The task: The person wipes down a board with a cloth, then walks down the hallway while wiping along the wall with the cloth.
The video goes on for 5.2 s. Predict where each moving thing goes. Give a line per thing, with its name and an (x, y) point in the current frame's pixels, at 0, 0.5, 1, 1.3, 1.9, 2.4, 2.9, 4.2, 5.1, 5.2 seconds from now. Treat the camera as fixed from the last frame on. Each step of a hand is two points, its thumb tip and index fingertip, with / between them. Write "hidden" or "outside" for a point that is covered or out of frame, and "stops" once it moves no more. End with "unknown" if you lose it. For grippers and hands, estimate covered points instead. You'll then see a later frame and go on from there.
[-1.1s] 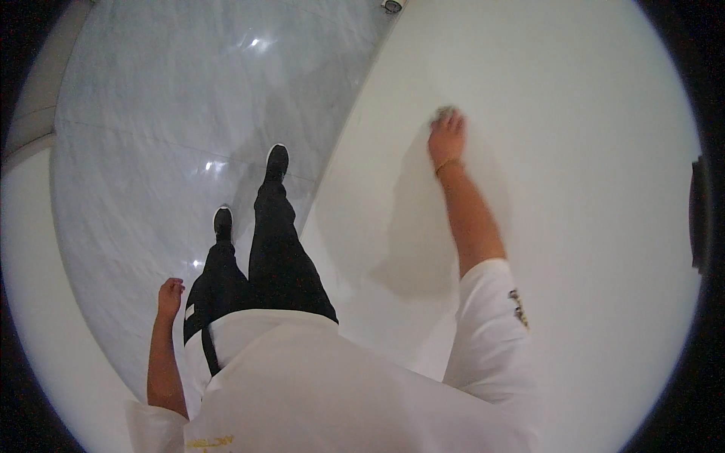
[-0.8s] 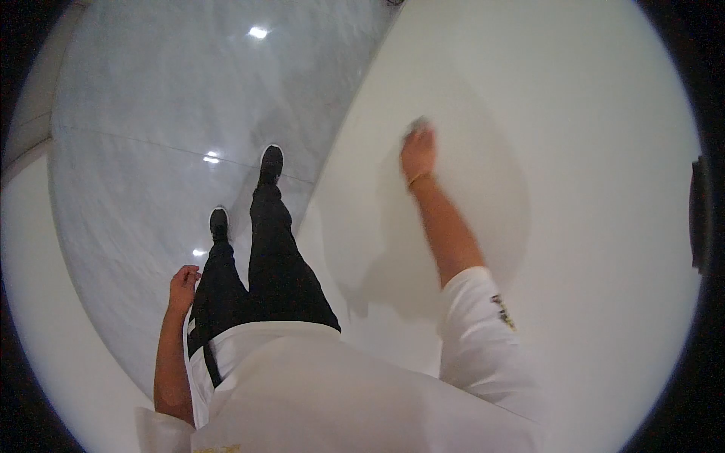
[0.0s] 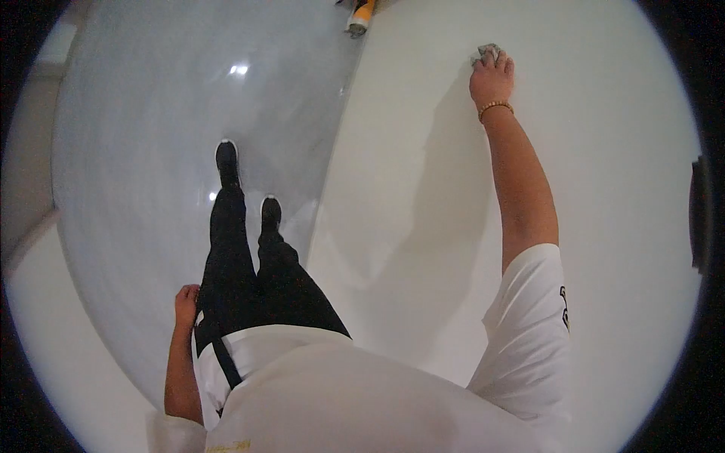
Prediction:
crumpled gray cloth: (486, 54) (412, 337) (438, 146) outside (408, 129) outside (444, 229) hidden (456, 57) outside
left hand: (192, 284)/(197, 285) (118, 228)/(124, 228) (126, 228)/(132, 231) (121, 190)/(130, 193) (139, 117)/(147, 119) (172, 49)/(178, 57) (149, 40)/(151, 49) (182, 27)/(184, 32) (158, 181)/(162, 187) (166, 141)/(168, 145)
right hand: (474, 72)/(481, 54) (403, 350)/(406, 334) (437, 162)/(432, 142) outside (401, 139)/(398, 129) outside (433, 224)/(431, 207) unknown

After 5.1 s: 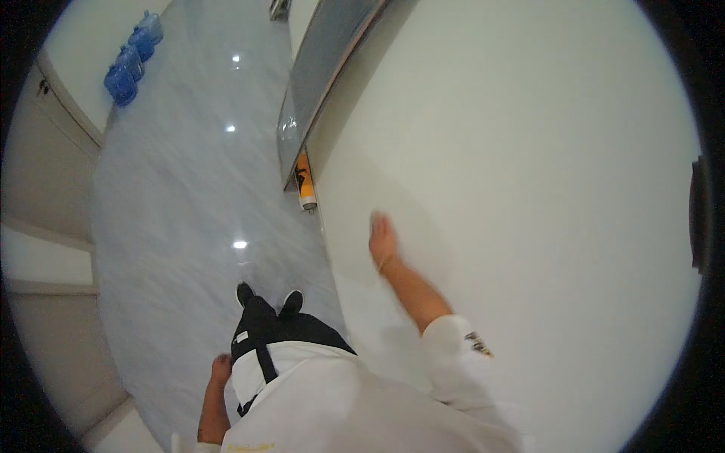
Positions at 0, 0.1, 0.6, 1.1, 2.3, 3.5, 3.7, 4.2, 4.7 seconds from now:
crumpled gray cloth: (377, 216) (394, 147) (411, 222) (417, 396) (481, 444) (481, 446) outside outside hidden
left hand: (225, 363)/(228, 366) (223, 340)/(224, 340) (205, 353)/(209, 360) (223, 433)/(219, 431) unknown
right hand: (371, 254)/(371, 235) (385, 194)/(387, 173) (411, 205)/(417, 180) (414, 407)/(415, 398) (470, 448)/(484, 442) outside/(473, 451) outside outside unknown

